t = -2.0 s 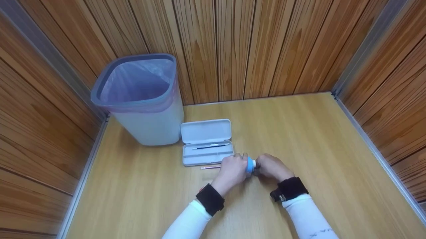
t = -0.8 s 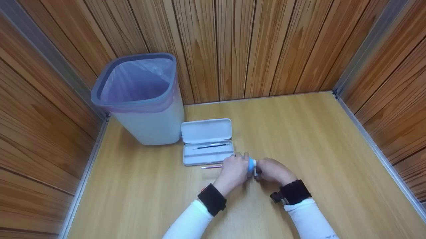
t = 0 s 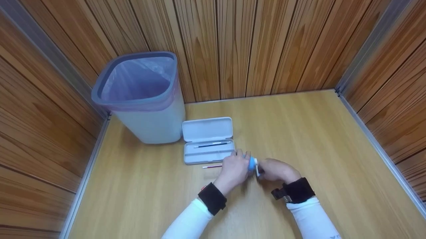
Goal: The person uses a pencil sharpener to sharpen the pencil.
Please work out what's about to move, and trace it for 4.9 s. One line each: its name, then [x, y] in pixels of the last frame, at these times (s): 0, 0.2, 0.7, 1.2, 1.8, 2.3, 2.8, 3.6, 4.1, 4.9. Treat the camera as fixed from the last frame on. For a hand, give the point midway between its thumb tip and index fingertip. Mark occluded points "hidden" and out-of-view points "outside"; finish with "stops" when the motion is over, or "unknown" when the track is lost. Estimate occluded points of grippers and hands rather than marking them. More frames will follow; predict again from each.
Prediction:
right hand: [263, 177] [264, 177] [263, 169] [263, 161] [262, 153] [262, 150] [260, 151] [259, 156] [262, 168] [262, 168]

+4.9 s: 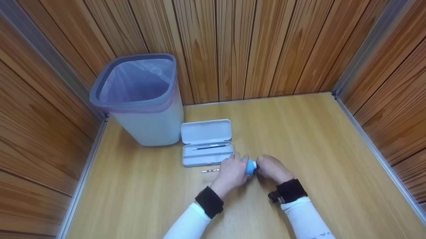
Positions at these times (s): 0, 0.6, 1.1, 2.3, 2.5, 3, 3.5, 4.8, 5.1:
right hand: [260, 170] [263, 181] [264, 180] [263, 168] [261, 165] [260, 159] [259, 157] [259, 162] [260, 165]

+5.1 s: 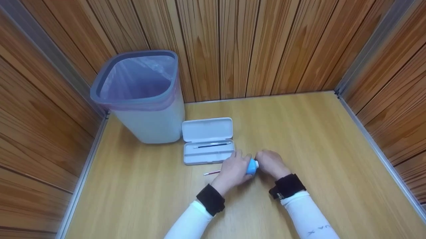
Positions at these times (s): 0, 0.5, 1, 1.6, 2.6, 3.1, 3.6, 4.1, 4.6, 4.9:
right hand: [262, 164] [262, 171] [265, 176] [267, 178] [262, 159] [261, 156] [259, 153] [261, 163] stops

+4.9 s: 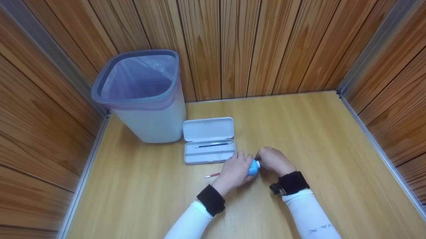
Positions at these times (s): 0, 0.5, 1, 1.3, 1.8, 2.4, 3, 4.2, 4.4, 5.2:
red pencil: [220, 174] [220, 173] [220, 172] [220, 173] [220, 173] [220, 173] [220, 172] [220, 173] [219, 173] [206, 175]
left hand: [255, 167] [255, 167] [255, 168] [255, 167] [256, 167] [257, 167] [256, 168] [256, 167] [256, 167] [246, 165]
right hand: [260, 164] [263, 166] [266, 173] [268, 179] [267, 169] [261, 156] [261, 159] [263, 175] [262, 166] [245, 160]

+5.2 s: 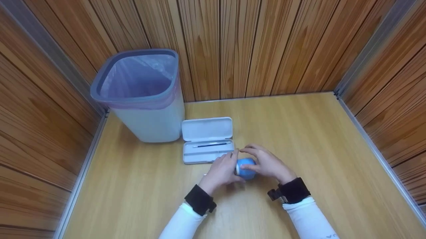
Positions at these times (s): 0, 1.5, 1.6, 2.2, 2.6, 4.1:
red pencil: [205, 175] hidden [233, 160] [230, 160] hidden [210, 149]
left hand: [244, 165] [236, 162] [236, 163] [233, 163] unknown

